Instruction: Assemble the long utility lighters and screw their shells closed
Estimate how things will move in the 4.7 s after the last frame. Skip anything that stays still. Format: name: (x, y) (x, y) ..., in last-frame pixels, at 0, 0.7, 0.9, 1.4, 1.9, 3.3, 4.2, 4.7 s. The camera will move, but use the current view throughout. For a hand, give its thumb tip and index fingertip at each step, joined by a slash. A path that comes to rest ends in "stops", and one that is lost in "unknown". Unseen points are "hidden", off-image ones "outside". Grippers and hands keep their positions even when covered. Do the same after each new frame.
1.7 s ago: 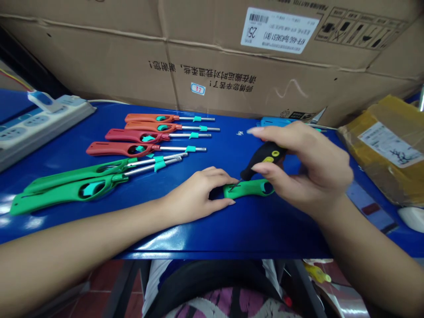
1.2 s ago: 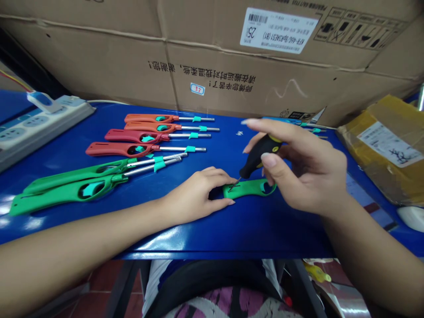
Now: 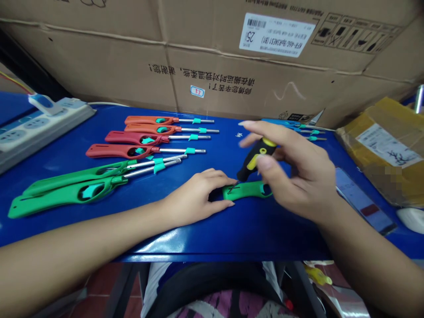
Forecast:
black and yellow screwdriver: (256, 157) (257, 162) (256, 166) (263, 161) (264, 162) hidden hidden hidden
green utility lighter: (246, 190) (246, 189) (246, 190) (246, 188) (238, 190) (200, 141) (256, 127) (275, 122)
blue utility lighter: hidden hidden hidden hidden (309, 119) (269, 136) (274, 143) (279, 144)
orange utility lighter: hidden hidden (291, 135) (291, 135) (291, 135) (269, 147) (275, 154) (277, 157)
left hand: (234, 203)/(241, 188) (234, 203)/(240, 190) (234, 202)/(240, 188) (234, 201)/(242, 187) (235, 200)/(238, 192) (195, 156)/(190, 146) unknown
right hand: (254, 165)/(247, 134) (251, 167)/(242, 142) (254, 173)/(237, 147) (253, 166)/(248, 148) (249, 171)/(244, 148) (274, 139)/(275, 133) (280, 142)/(282, 135) unknown

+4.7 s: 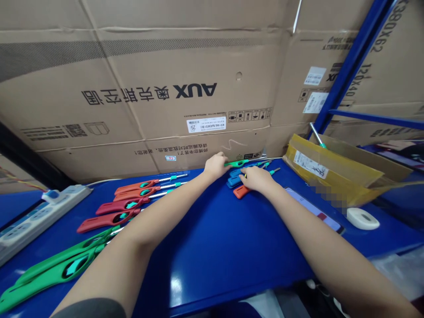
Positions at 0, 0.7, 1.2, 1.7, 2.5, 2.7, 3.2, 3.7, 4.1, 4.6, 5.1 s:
black and yellow screwdriver: hidden hidden hidden (234, 180) (222, 209) (221, 208) (216, 213) (217, 224) (222, 215) (227, 204) (214, 198)
blue utility lighter body shell: (236, 172) (236, 170) (201, 170) (192, 221) (196, 226) (195, 227) (192, 234) (193, 234) (202, 234) (195, 218) (193, 218)
blue lighter cover shell: hidden hidden hidden hidden (193, 216) (192, 218) (193, 218) (191, 205) (195, 219) (200, 243) (198, 244)
metal nozzle tube with wired igniter: hidden hidden hidden (234, 207) (234, 220) (235, 222) (235, 231) hidden hidden hidden hidden
clear lighter fuel tank: hidden hidden hidden hidden hidden hidden hidden (186, 230) (186, 230) (186, 230) (183, 218)
teal lighter trigger: hidden hidden hidden (204, 221) (204, 230) (205, 232) (205, 238) (205, 237) (207, 235) (202, 219) (202, 219)
blue utility lighter: (237, 181) (239, 182) (236, 179) (225, 172) stops
orange utility lighter: (243, 191) (243, 194) (244, 187) (249, 180) stops
left hand: (231, 167)/(229, 162) (235, 174)/(233, 168) (194, 181)/(196, 173) (182, 234)/(187, 223) (189, 224)/(194, 213) (187, 224)/(195, 217) (185, 221)/(194, 216) (183, 211)/(188, 208) (176, 225)/(182, 213) (188, 254)/(201, 247) (186, 221)/(188, 214)

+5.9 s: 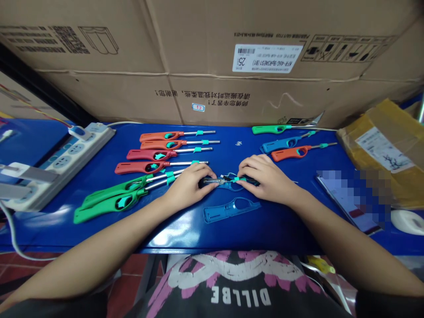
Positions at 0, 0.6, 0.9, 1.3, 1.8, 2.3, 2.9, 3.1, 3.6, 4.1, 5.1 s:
blue utility lighter body shell: (225, 185) (227, 186) (227, 186) (227, 188) (226, 185) (225, 185) (224, 181) (224, 181) (225, 179) (226, 174) (227, 173)
metal nozzle tube with wired igniter: hidden (287, 182) (286, 182) (287, 181) (292, 183) hidden hidden hidden (287, 181) (265, 187) (260, 180)
left hand: (217, 184)/(217, 180) (221, 187)/(222, 182) (220, 188)/(226, 183) (222, 186)/(226, 185) (218, 182)/(221, 179) (219, 190)/(225, 179) (215, 186)/(221, 177) (217, 185)/(221, 178) (217, 184)/(218, 179) (214, 180)/(214, 176) (218, 188)/(221, 185)
right hand: (239, 181)/(240, 179) (234, 186)/(235, 185) (233, 189)/(232, 188) (235, 188)/(235, 191) (236, 187)/(234, 184) (241, 177)/(243, 175) (244, 187)/(245, 188) (242, 180)/(241, 175) (239, 180)/(242, 180) (257, 190)/(257, 187) (255, 170)/(253, 165)

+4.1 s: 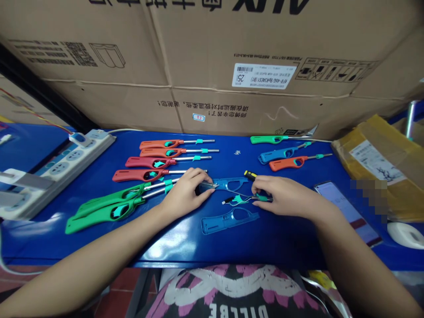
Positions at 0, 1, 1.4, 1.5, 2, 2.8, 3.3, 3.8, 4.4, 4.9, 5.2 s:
black and yellow screwdriver: (252, 176) (254, 175) (254, 169) (252, 169) (262, 172) stops
blue lighter cover shell: (229, 220) (229, 220) (229, 220) (229, 220) (229, 220) (227, 209) stops
metal nozzle tube with wired igniter: (264, 198) (258, 191) (258, 191) (260, 191) (269, 191) (275, 188) (272, 187) (273, 187) (274, 187) (282, 183) (282, 183)
clear lighter fuel tank: (208, 185) (211, 194) (212, 195) (213, 195) (214, 201) stops
left hand: (213, 189)/(212, 185) (216, 198)/(219, 195) (216, 197)/(221, 196) (216, 199)/(222, 197) (215, 236)/(213, 216) (210, 217)/(213, 206) stops
right hand: (256, 200)/(255, 197) (253, 179)/(251, 174) (253, 174)/(247, 167) (248, 178)/(243, 175) (261, 191)/(257, 192) (249, 200)/(247, 199) (251, 197)/(249, 196) (248, 197)/(246, 193) (246, 197)/(245, 194) (246, 203)/(248, 200) (253, 206)/(253, 208)

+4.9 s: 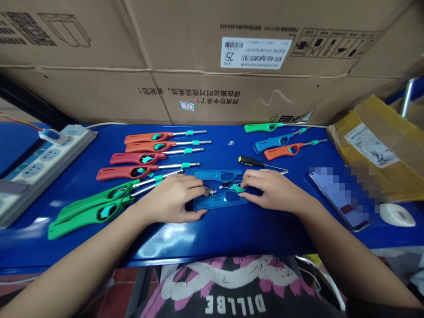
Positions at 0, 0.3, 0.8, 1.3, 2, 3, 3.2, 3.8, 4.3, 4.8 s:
metal nozzle tube with wired igniter: (280, 173) (280, 173) (280, 173) (280, 173) (280, 173) (270, 177) (264, 176) (227, 193) (226, 185) (229, 177)
teal lighter trigger: (238, 189) (238, 195) (229, 197) stops
left hand: (206, 210)/(209, 198) (206, 210)/(209, 198) (206, 210)/(209, 198) (206, 209)/(207, 198) (207, 209)/(209, 198) (203, 209)/(206, 197) (207, 214)/(213, 194) (220, 199)/(222, 188) (212, 186)/(215, 184) (205, 181)/(207, 178)
right hand: (241, 194)/(242, 191) (247, 198)/(247, 200) (239, 200)/(240, 205) (241, 200)/(245, 206) (241, 201)/(239, 203) (266, 180)/(264, 178) (262, 178)/(260, 175) (234, 194)/(231, 189) (241, 187)/(237, 182) (251, 177)/(249, 173)

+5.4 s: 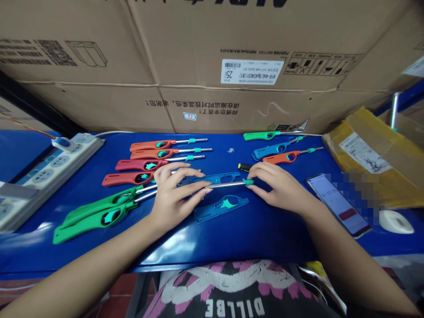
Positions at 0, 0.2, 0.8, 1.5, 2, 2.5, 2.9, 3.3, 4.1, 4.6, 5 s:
blue lighter cover shell: (221, 208) (221, 208) (221, 208) (222, 208) (221, 206) (219, 204) (221, 202) stops
metal nozzle tube with wired igniter: (229, 184) (229, 184) (228, 196) (252, 182) (256, 185) (257, 196) (255, 193) (257, 198) (255, 197) (260, 195) (253, 198)
teal lighter trigger: (227, 204) (227, 204) (227, 204) (227, 204) (227, 204) (227, 204) (227, 204) (227, 204) (227, 204) (224, 199) (237, 186)
left hand: (207, 187)/(210, 184) (207, 187)/(210, 185) (217, 200)/(220, 189) (209, 207)/(201, 195) (210, 220)/(208, 205) (207, 214)/(208, 200) (213, 206)/(212, 201) (216, 210)/(211, 209) stops
right hand: (250, 184)/(249, 183) (251, 185)/(249, 182) (239, 199)/(235, 197) (252, 186)/(251, 183) (253, 189)/(251, 186) (251, 198)/(252, 200) (248, 195)/(249, 196) (249, 201)/(250, 199) (246, 201)/(249, 204) (232, 203)/(233, 204) (246, 189)/(246, 192)

